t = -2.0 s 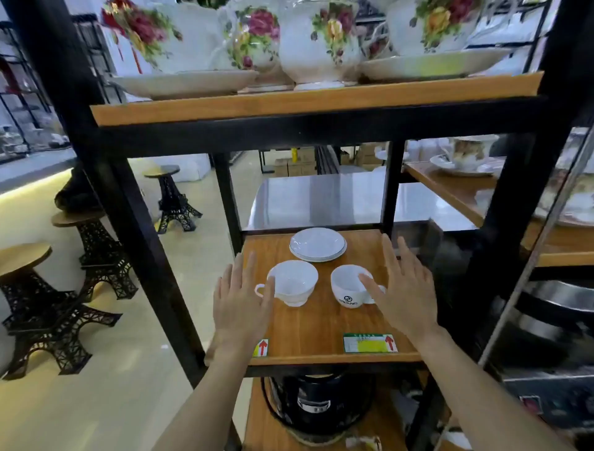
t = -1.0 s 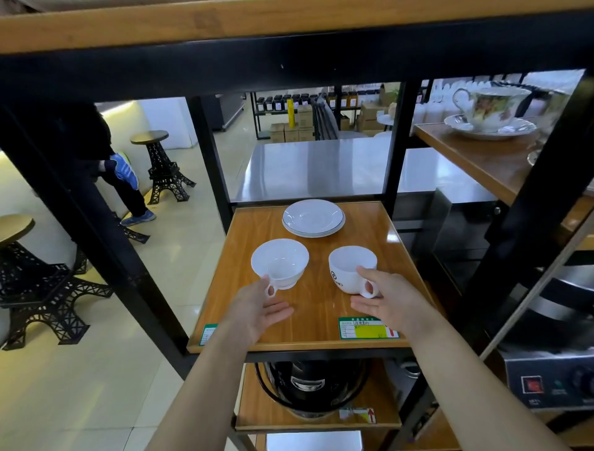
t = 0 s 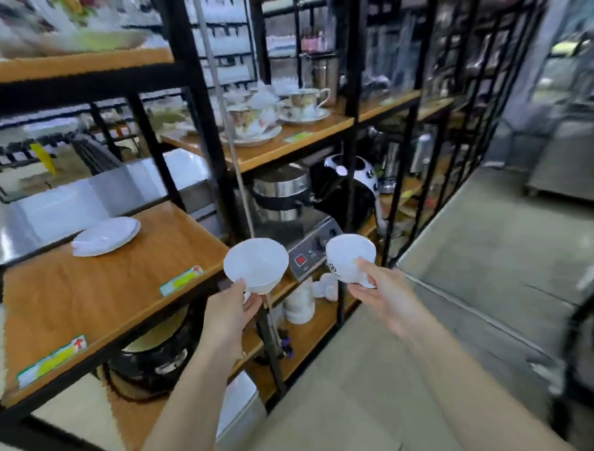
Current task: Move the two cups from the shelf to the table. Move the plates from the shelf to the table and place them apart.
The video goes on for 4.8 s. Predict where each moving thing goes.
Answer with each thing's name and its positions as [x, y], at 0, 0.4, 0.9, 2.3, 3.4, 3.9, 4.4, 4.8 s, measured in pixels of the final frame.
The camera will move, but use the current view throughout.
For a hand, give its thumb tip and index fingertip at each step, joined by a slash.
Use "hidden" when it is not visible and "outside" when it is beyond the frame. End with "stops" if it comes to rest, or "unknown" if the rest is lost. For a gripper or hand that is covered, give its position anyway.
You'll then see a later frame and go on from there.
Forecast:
wide plain white teacup: [256, 265] [498, 270] outside outside stops
small white cup with black logo: [350, 258] outside outside outside outside stops
left hand: [244, 278]/[241, 278] [496, 278]/[484, 276] outside outside outside [361, 298]/[312, 274] [187, 276]/[140, 274] [118, 262]/[75, 265]
right hand: [354, 258]/[354, 266] outside outside outside outside [402, 275]/[396, 225] [205, 269]/[203, 223] [146, 245]/[157, 212]

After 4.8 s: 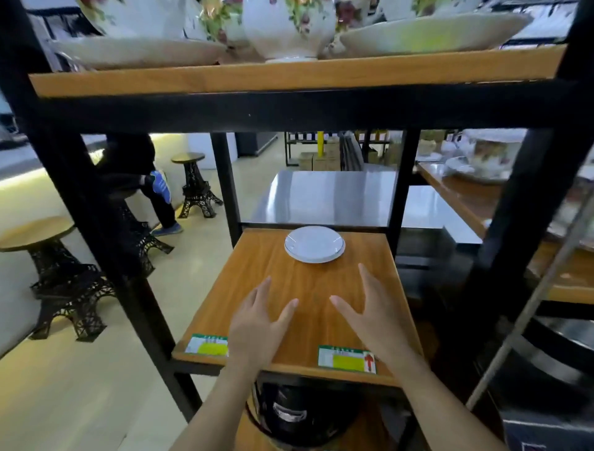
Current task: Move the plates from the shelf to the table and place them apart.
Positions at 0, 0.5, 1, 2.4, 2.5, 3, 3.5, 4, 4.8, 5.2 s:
white saucer with dark rim line: [315, 243] [315, 243] [314, 245] [342, 412] outside hidden hidden hidden hidden hidden
left hand: [295, 297]/[267, 271] [290, 243]/[272, 229] [299, 243]/[282, 236] [318, 392]/[302, 376] [357, 434]/[337, 412] unknown
right hand: [329, 295]/[362, 259] [325, 243]/[352, 238] [320, 252]/[345, 250] [374, 395]/[401, 374] outside/[461, 428] unknown

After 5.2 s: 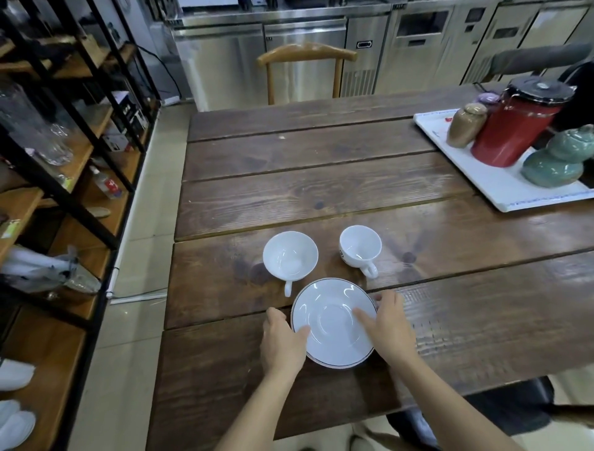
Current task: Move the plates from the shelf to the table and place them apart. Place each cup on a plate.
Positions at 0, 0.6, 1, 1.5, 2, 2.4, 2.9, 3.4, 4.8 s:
small white cup with black logo: [360, 247] [360, 247] [360, 247] [360, 247] [360, 247] [359, 246] [390, 235] [444, 272] [446, 282]
white saucer with dark rim line: [334, 322] [370, 309] [444, 300] [438, 292] stops
left hand: [305, 323]/[288, 319] [333, 309]/[327, 305] [407, 300]/[404, 291] [407, 297]/[398, 279] [354, 253]/[355, 235] [364, 263]/[342, 234] [395, 253]/[382, 222] [443, 289]/[432, 256] [274, 268]/[254, 241]
right hand: [355, 308]/[373, 303] [391, 291]/[407, 297] [464, 288]/[477, 293] [459, 282]/[473, 288] [422, 249]/[429, 240] [370, 263]/[369, 227] [395, 253]/[398, 225] [448, 295]/[457, 265] [301, 282]/[293, 234]

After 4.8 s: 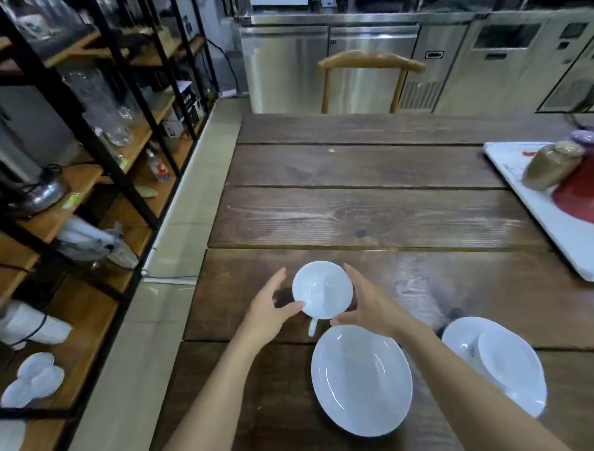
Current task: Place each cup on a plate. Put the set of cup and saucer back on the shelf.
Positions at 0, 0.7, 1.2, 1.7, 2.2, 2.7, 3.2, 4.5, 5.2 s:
wide plain white teacup: [322, 290] [338, 302] [362, 366] [359, 371] [357, 366] [307, 402] outside hidden hidden
plain white saucer plate: [361, 379] [361, 379] [361, 379] [361, 379] [360, 381] [311, 423] outside hidden hidden
left hand: [304, 301]/[287, 266] [324, 318]/[318, 283] [347, 388]/[344, 349] [334, 366]/[328, 353] [331, 353]/[329, 361] [261, 411]/[257, 395] outside unknown
right hand: [330, 323]/[329, 267] [339, 337]/[345, 278] [370, 412]/[367, 338] [403, 396]/[385, 343] [380, 366]/[383, 374] [333, 384]/[341, 364] outside unknown

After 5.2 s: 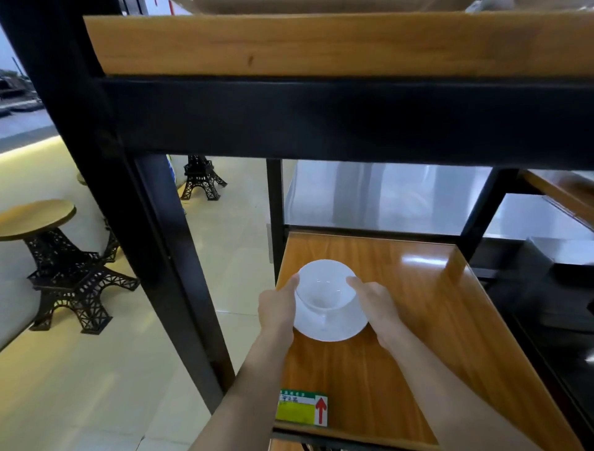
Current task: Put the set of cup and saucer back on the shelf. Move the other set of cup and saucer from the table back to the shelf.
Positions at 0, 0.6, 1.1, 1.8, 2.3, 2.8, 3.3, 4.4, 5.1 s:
left hand: [297, 273]/[289, 289] [295, 272]/[272, 275] outside/[442, 376] unknown
right hand: [347, 277]/[349, 289] [351, 283]/[381, 261] outside/[587, 432] unknown

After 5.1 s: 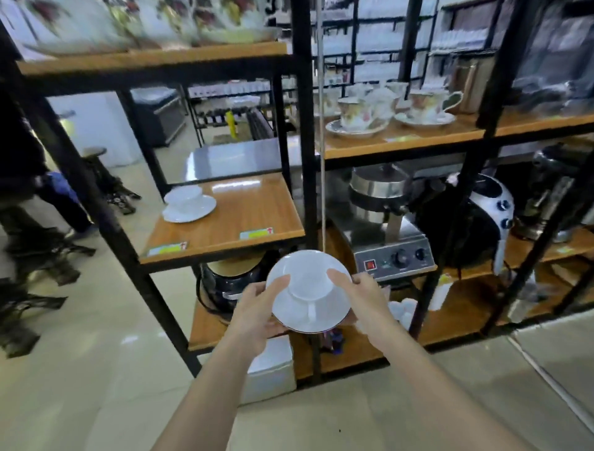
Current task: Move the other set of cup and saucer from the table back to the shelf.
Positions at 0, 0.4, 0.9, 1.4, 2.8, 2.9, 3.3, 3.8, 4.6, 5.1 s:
small white cup with black logo: [309, 277] [258, 223] [245, 190] [249, 184] [245, 178] [245, 179] [238, 176] stops
white saucer with dark rim line: [309, 292] [258, 231] [244, 197] [247, 190] [244, 183] [244, 183] [228, 173] stops
plain white saucer plate: [189, 209] [189, 209] [189, 209] [189, 209] [189, 209] [189, 209] [189, 209] [187, 206] [185, 196] [185, 196]
left hand: [289, 275]/[280, 283] [240, 218]/[237, 228] [232, 186]/[231, 196] [237, 181]/[234, 190] [237, 175]/[239, 180] [237, 174]/[239, 180] [185, 161]/[190, 160] [157, 187]/[169, 189] [157, 180]/[152, 180] [236, 201]/[235, 206]
right hand: [328, 267]/[340, 275] [271, 213]/[281, 221] [256, 182]/[264, 194] [259, 177]/[265, 190] [258, 169]/[253, 175] [258, 170]/[253, 175] [237, 162]/[240, 161] [193, 179]/[197, 186] [206, 172]/[212, 169] [270, 180]/[277, 183]

